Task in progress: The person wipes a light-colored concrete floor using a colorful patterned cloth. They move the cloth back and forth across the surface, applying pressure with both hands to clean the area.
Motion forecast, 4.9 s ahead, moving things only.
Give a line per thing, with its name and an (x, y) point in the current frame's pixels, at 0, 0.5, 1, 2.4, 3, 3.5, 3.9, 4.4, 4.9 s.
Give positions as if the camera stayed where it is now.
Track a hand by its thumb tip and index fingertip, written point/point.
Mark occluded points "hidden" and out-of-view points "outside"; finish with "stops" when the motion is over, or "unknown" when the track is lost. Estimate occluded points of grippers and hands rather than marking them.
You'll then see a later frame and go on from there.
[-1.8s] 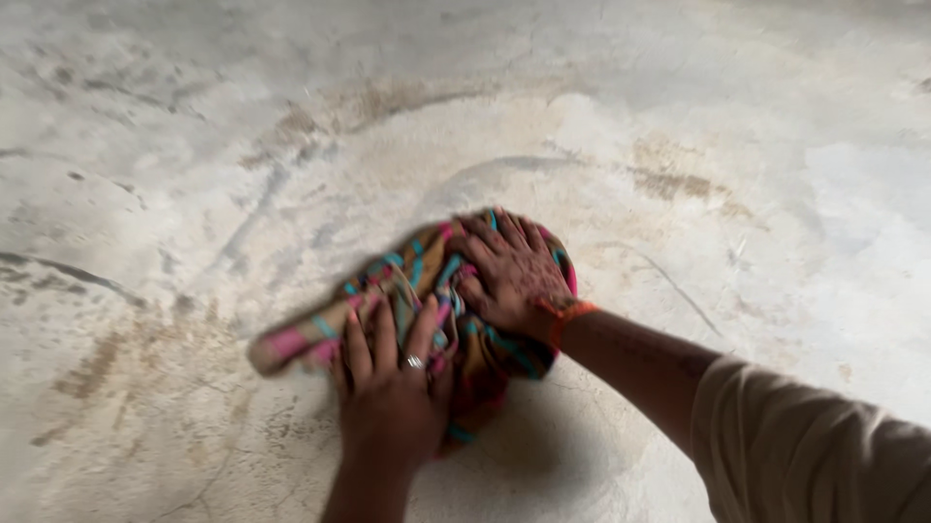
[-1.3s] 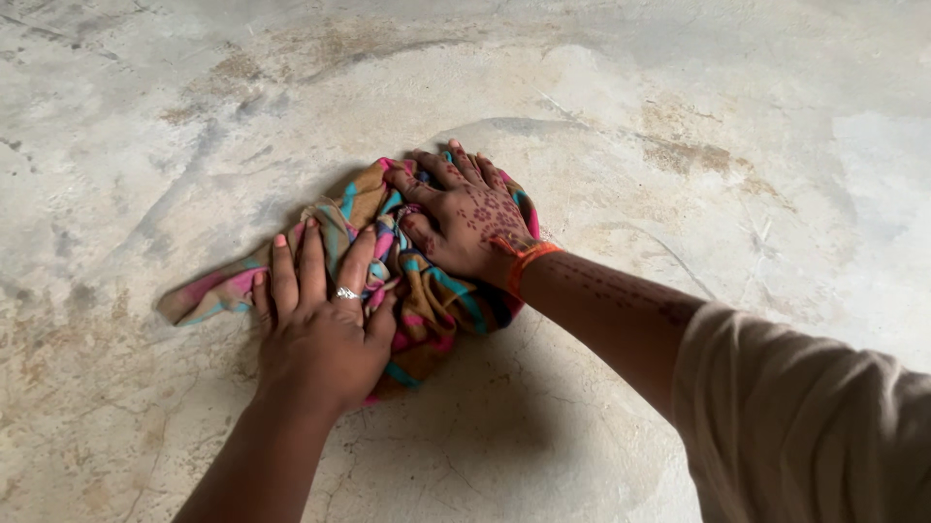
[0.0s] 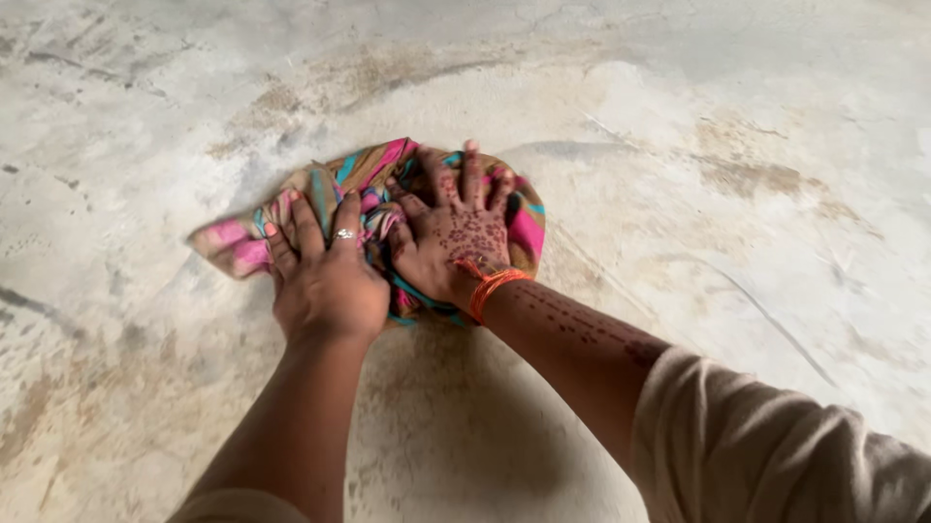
colorful striped cloth: (386, 225) (288, 369) (201, 500) (336, 317) (319, 327) (336, 327) stops
left hand: (366, 259)/(349, 194) (231, 458)/(190, 378) outside (367, 380)/(307, 314) (364, 379)/(312, 323) (363, 371)/(318, 328) (361, 358)/(294, 319) (358, 351)/(301, 290) (337, 344)/(287, 290)
right hand: (396, 232)/(396, 180) (263, 468)/(249, 408) outside/(192, 505) (383, 296)/(376, 241) (419, 363)/(392, 305) (418, 384)/(394, 315) (396, 383)/(372, 316) (403, 393)/(365, 323) (400, 396)/(369, 327)

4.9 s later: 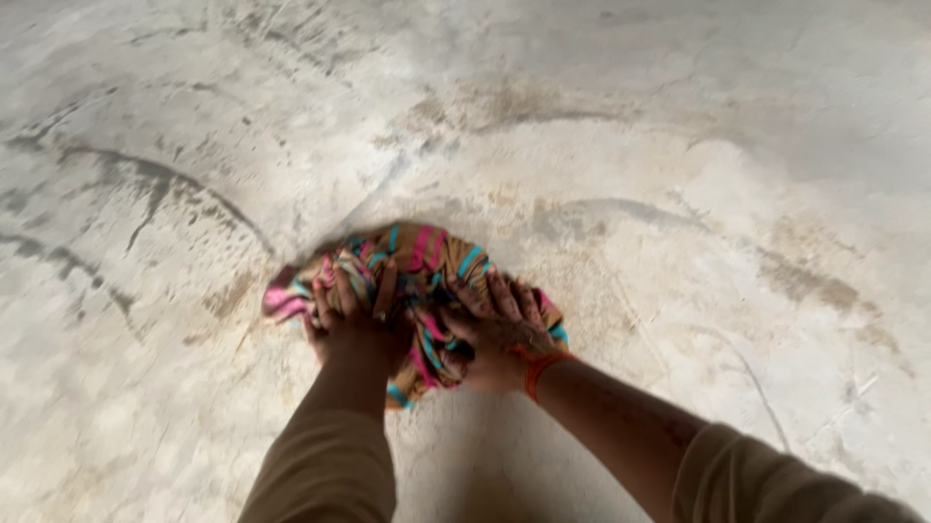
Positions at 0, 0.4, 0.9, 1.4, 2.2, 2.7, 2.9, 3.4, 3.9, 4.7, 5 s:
colorful striped cloth: (417, 302) (416, 298) (416, 278) (421, 218) (536, 165) (717, 159) (794, 184) outside (897, 302) (608, 253) (505, 262)
left hand: (414, 311)/(391, 261) (414, 301)/(391, 251) (409, 261)/(382, 212) (419, 197)/(393, 151) (566, 148)/(529, 104) (769, 164)/(755, 103) (845, 200)/(845, 131) outside (827, 271)/(838, 224) (524, 240)/(526, 207) (431, 271)/(397, 260)
right hand: (447, 362)/(440, 306) (441, 344)/(441, 294) (438, 291)/(441, 251) (445, 220)/(451, 188) (599, 172)/(604, 143) (799, 196)/(810, 166) (873, 225)/(893, 195) outside (821, 307)/(867, 265) (513, 289)/(541, 237) (414, 316)/(435, 259)

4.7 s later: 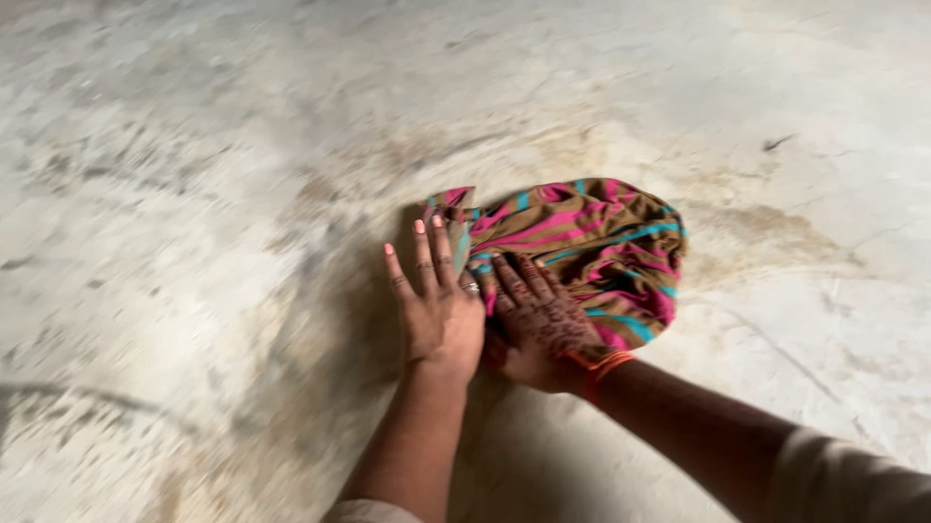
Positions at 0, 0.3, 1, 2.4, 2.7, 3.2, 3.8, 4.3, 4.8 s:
colorful striped cloth: (560, 264) (465, 317) (411, 362) (551, 212) (691, 186) outside outside (832, 238) (721, 247)
left hand: (474, 286)/(460, 251) (391, 360)/(346, 365) (353, 424)/(314, 398) (589, 227)/(535, 174) (788, 186)/(712, 147) outside outside (756, 273)/(746, 222) (657, 280)/(639, 247)
right hand: (485, 341)/(488, 275) (397, 422)/(390, 347) (394, 430)/(355, 380) (624, 218)/(605, 175) (797, 207)/(790, 165) outside outside (771, 273)/(799, 207) (676, 291)/(679, 233)

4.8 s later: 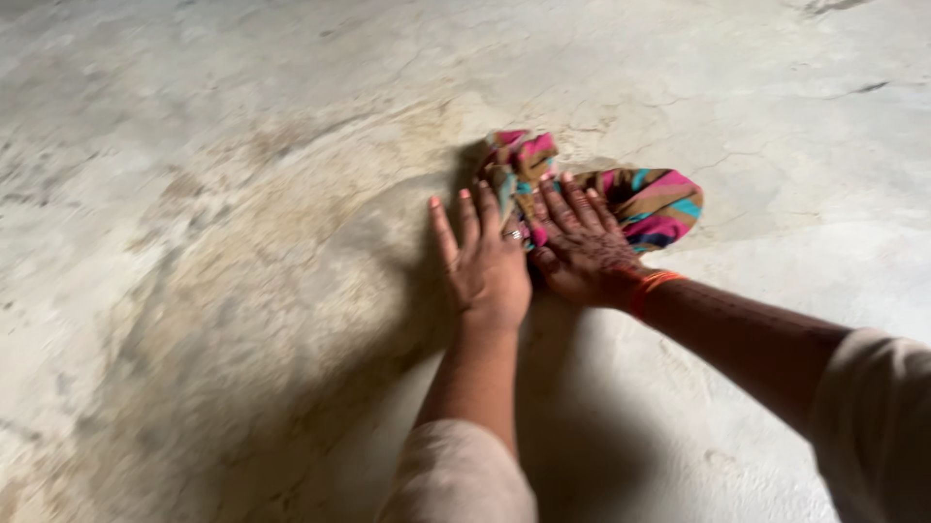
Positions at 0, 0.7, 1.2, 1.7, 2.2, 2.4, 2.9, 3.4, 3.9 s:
colorful striped cloth: (575, 203) (369, 357) (369, 386) (375, 349) (412, 294) (504, 237) (846, 114) outside outside
left hand: (517, 241)/(501, 212) (320, 442)/(302, 390) (356, 454)/(302, 409) (390, 365)/(327, 339) (481, 298)/(420, 275) (568, 247)/(514, 208) (867, 162)/(829, 101) outside outside/(898, 162)
right hand: (542, 252)/(540, 195) (359, 447)/(336, 371) (363, 448)/(291, 412) (381, 359)/(345, 313) (472, 281)/(447, 241) (560, 229)/(546, 193) (884, 152)/(882, 106) outside outside

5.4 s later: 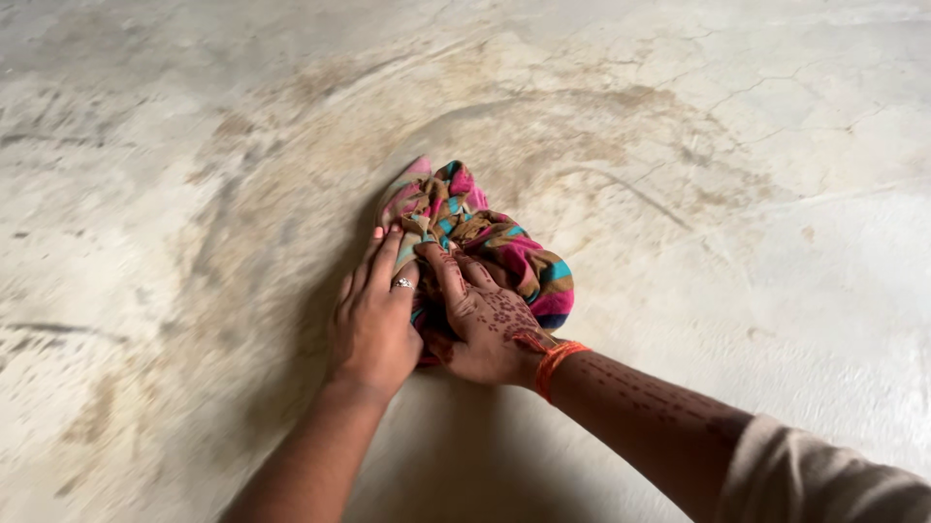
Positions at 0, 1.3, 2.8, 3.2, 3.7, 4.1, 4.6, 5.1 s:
colorful striped cloth: (465, 261) (414, 411) (512, 378) (499, 341) (477, 280) (464, 267) (458, 377) (477, 495)
left hand: (398, 317)/(411, 267) (415, 450)/(369, 394) (396, 256)/(301, 245) (469, 309)/(417, 277) (447, 252)/(411, 225) (436, 251)/(423, 234) (415, 368)/(402, 340) (448, 507)/(408, 460)
right hand: (431, 338)/(433, 238) (438, 474)/(387, 406) (589, 308)/(589, 259) (505, 396)/(490, 322) (477, 324)/(465, 261) (465, 291)/(446, 246) (468, 441)/(434, 371) outside/(467, 501)

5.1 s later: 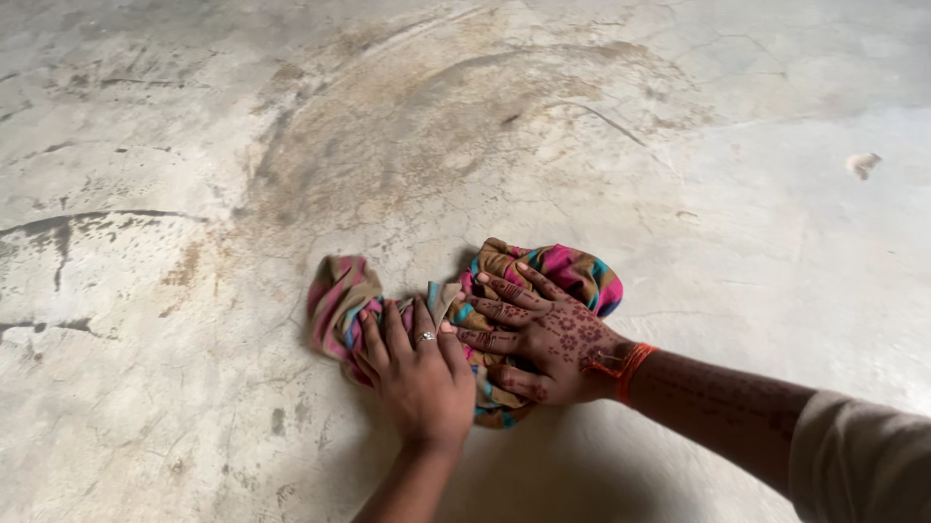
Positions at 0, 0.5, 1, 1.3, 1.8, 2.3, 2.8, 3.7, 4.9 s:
colorful striped cloth: (465, 323) (544, 275) (738, 170) outside outside outside (793, 245) (590, 253) (762, 142)
left hand: (444, 328)/(416, 299) (537, 274)/(497, 237) (749, 165)/(713, 116) outside/(924, 92) outside (915, 240)/(918, 156) (748, 283)/(751, 206) (562, 292)/(548, 211) (787, 156)/(735, 105)
right hand: (495, 375)/(458, 327) (580, 324)/(545, 275) (786, 212)/(758, 173) outside outside (926, 272)/(920, 206) (766, 300)/(772, 233) (576, 305)/(562, 245) (797, 168)/(770, 123)

